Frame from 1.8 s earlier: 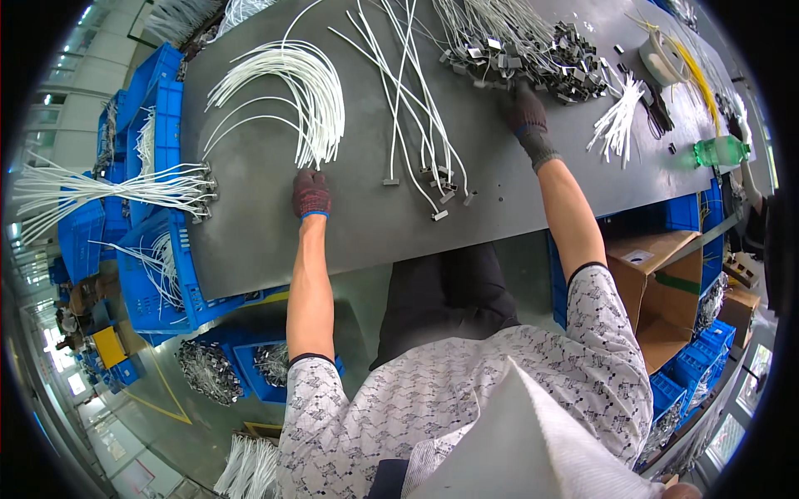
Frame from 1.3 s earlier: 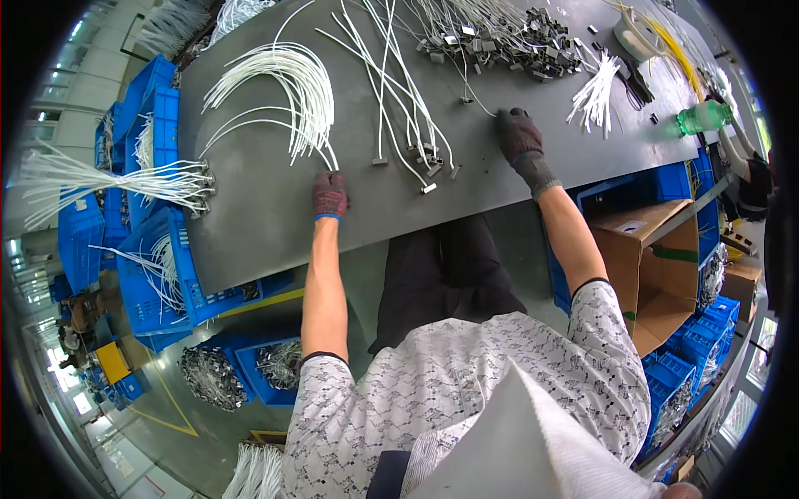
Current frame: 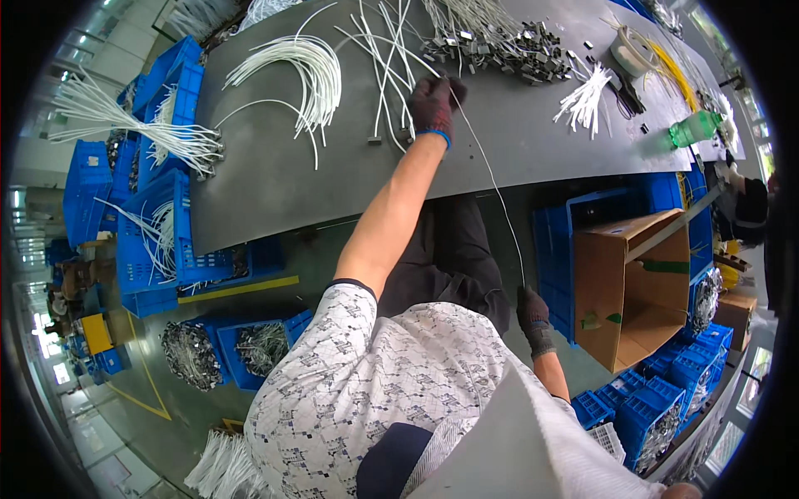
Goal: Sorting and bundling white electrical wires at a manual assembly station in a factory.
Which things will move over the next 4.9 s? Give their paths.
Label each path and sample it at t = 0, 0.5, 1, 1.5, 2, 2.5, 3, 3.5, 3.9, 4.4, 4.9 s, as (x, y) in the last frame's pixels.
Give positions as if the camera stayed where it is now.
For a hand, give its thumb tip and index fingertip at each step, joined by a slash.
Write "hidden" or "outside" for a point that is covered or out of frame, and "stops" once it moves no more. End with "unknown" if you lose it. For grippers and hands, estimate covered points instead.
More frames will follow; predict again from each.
thin wire with metal end block: (497, 188) (490, 195) (448, 106) hidden hidden hidden hidden hidden hidden hidden hidden
white insulating sleeve: (362, 41) (431, 71) (447, 102) hidden hidden hidden hidden hidden hidden hidden hidden
thin wire with metal end block: hidden (460, 57) (460, 57) (460, 57) (468, 67) (507, 174) (483, 192) (480, 202) (474, 189) (432, 159) (440, 117)
white insulating sleeve: (275, 101) (275, 101) (275, 101) (275, 101) (269, 107) (361, 83) (317, 65) (301, 100) (433, 80) (366, 73) (435, 112)
left hand: (449, 81)/(450, 81) (479, 142)/(480, 145) (481, 172)/(486, 174) (380, 135)/(370, 133) (319, 159)/(317, 166) (459, 132)/(460, 133) (427, 88)/(430, 91) (435, 112)/(438, 116) (468, 153)/(471, 158) (390, 103)/(404, 102) (467, 161)/(473, 163)
right hand: (521, 289)/(522, 293) (511, 291)/(512, 293) (506, 163)/(477, 171) (461, 101)/(478, 94) (488, 135)/(486, 134) (516, 298)/(515, 298) (515, 297)/(516, 299) (515, 309)/(515, 311) (506, 289)/(508, 287) (492, 237)/(491, 243) (479, 183)/(480, 172)

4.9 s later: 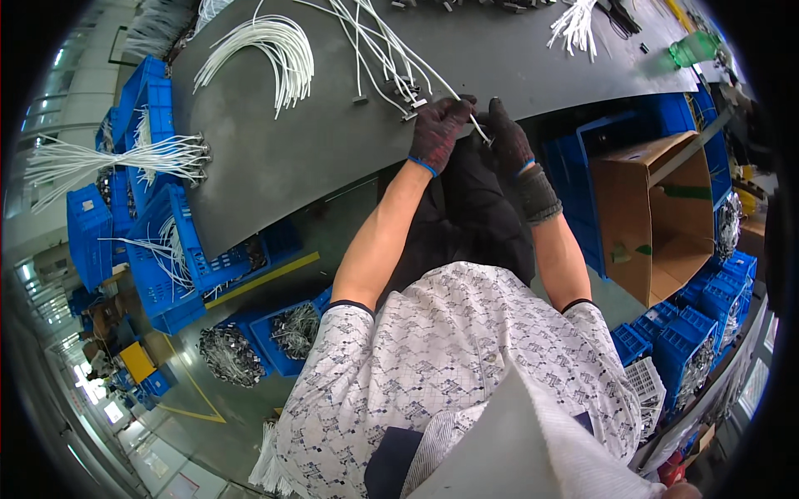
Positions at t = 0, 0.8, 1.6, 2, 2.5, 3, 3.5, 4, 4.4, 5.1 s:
thin wire with metal end block: hidden hidden outside (492, 2) (543, 153) (476, 84) (498, 115) (495, 132) (484, 117) (426, 54)
white insulating sleeve: hidden hidden hidden (277, 32) (282, 40) (307, 65) outside outside (361, 28) (319, 48)
left hand: (462, 102)/(469, 104) (295, 106)/(286, 114) (301, 108)/(295, 114) (314, 117)/(312, 123) (328, 130)/(326, 129) (467, 109)/(471, 108) (462, 29)/(467, 30) (451, 55)/(452, 53) (483, 93)/(487, 95) (446, 75)/(451, 80)
right hand: (479, 123)/(479, 112) (501, 14)/(517, 3) (517, 17)/(515, 36) (504, 62)/(512, 55) (543, 268)/(543, 267) (523, 204)/(520, 197) (536, 228)/(535, 226) (535, 229)/(536, 230) (532, 222)/(531, 218) (485, 120)/(487, 104)

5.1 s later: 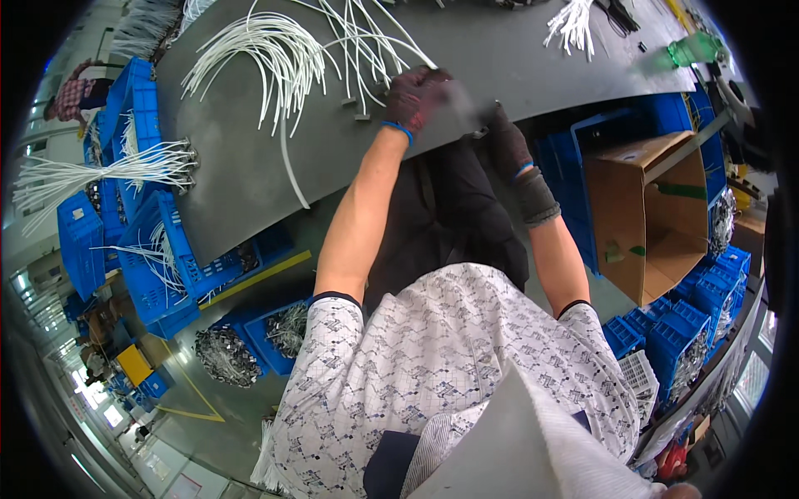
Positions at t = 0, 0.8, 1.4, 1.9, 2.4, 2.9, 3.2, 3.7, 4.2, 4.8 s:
white insulating sleeve: (307, 56) (204, 65) (204, 65) hidden hidden hidden hidden hidden hidden hidden
thin wire with metal end block: hidden outside outside (525, 126) (486, 132) (482, 127) (450, 97) (457, 59) hidden hidden
white insulating sleeve: hidden hidden (258, 41) (306, 37) (253, 27) (405, 18) (391, 38) (454, 56) hidden hidden
thin wire with metal end block: hidden hidden hidden (506, 10) (506, 10) (506, 10) (506, 10) (506, 10) (501, 6) (526, 48)
left hand: (441, 78)/(446, 83) (319, 73)/(314, 78) (298, 93)/(295, 97) (423, 70)/(424, 71) (393, 27)/(399, 29) (469, 96)/(474, 104) (459, 93)/(465, 100) (489, 114)/(494, 114) (348, 67)/(346, 72) (337, 93)/(339, 96)
right hand: (481, 125)/(483, 108) outside (519, 46)/(523, 47) (534, 254)/(533, 251) (536, 242)/(536, 243) (523, 234)/(523, 230) (506, 191)/(507, 190) (487, 141)/(502, 115) (505, 59)/(519, 50) (544, 168)/(547, 154)

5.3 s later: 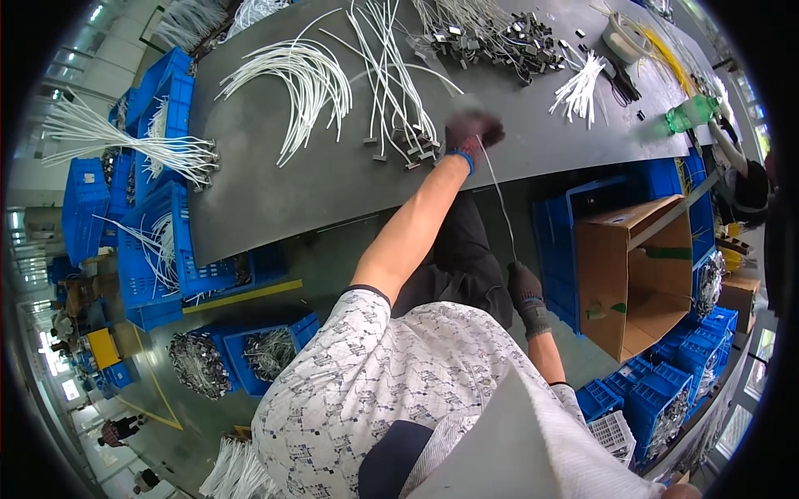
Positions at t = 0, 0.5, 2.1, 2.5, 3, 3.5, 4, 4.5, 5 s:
thin wire with metal end block: (491, 167) (497, 197) hidden hidden hidden hidden hidden hidden hidden
white insulating sleeve: (393, 66) (389, 51) hidden hidden hidden hidden hidden hidden hidden
thin wire with metal end block: hidden hidden (514, 67) (526, 187) (495, 191) (488, 138) (481, 136) (480, 124) (433, 87)
white insulating sleeve: hidden hidden (323, 64) (368, 74) (332, 45) (477, 103) (468, 107) (477, 118) (432, 83)
left hand: (483, 113)/(482, 114) (475, 127)/(477, 131) (348, 141)/(346, 144) (451, 140)/(452, 138) (440, 80)/(445, 84) (503, 168)/(503, 175) (496, 159)/(497, 158) (495, 162)/(499, 164) (453, 128)/(457, 136)
right hand: (515, 272)/(513, 271) (516, 298)/(516, 297) (517, 121)/(520, 123) (514, 309)/(516, 309) (516, 304)/(517, 304) (505, 253)/(504, 251) (502, 220)/(498, 222) (514, 181)/(497, 183) (502, 131)/(493, 134)

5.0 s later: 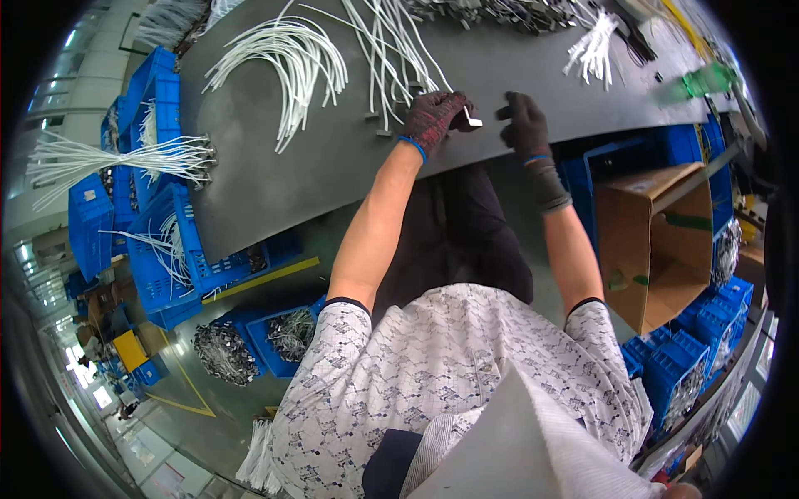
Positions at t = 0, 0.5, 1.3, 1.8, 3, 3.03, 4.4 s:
thin wire with metal end block: hidden hidden (512, 15) (548, 31) (514, 150) (514, 151) (461, 79)
white insulating sleeve: hidden hidden (311, 46) (321, 51) (307, 55) (308, 54) (458, 73)
left hand: (457, 98)/(462, 106) (334, 101)/(322, 105) (338, 122)/(337, 124) (365, 127)/(368, 125) (437, 50)/(441, 53) (437, 52)/(441, 55) (501, 139)/(505, 135)
right hand: (511, 97)/(501, 99) (521, 47)/(529, 35) (523, 60)/(531, 63) (552, 80)/(552, 88) (538, 270)/(537, 269) (537, 270)/(535, 269) (497, 140)/(504, 125)

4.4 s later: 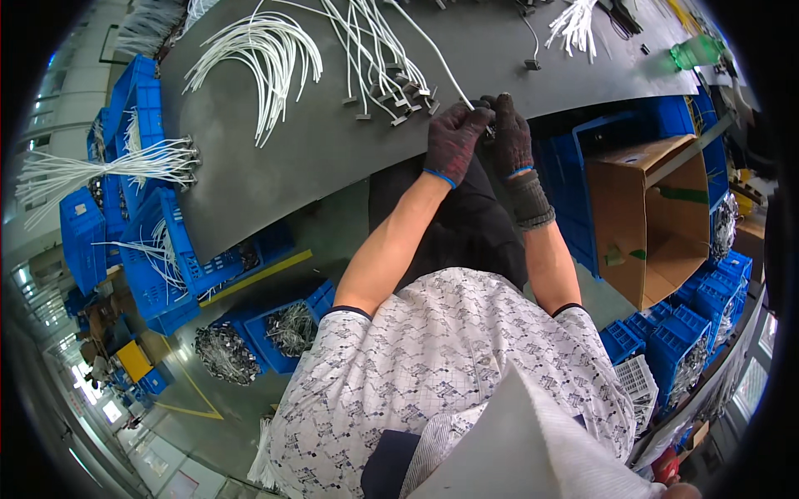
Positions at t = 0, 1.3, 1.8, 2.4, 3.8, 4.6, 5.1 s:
thin wire with metal end block: (526, 22) (525, 96) (474, 114) (502, 144) hidden hidden hidden
white insulating sleeve: hidden (279, 26) (336, 10) (445, 23) hidden hidden hidden
thin wire with metal end block: hidden hidden hidden hidden outside (504, 8) (544, 135)
left hand: (485, 113)/(488, 110) (329, 92)/(332, 94) (453, 60)/(453, 58) (485, 93)/(484, 98) (357, 76)/(351, 76) (309, 90)/(305, 97) (319, 104)/(321, 102)
right hand: (481, 115)/(487, 100) (547, 212)/(549, 209) (522, 218)/(522, 218) (527, 248)/(526, 249) (517, 26)/(525, 15) (523, 71)/(514, 84) (542, 254)/(543, 252)

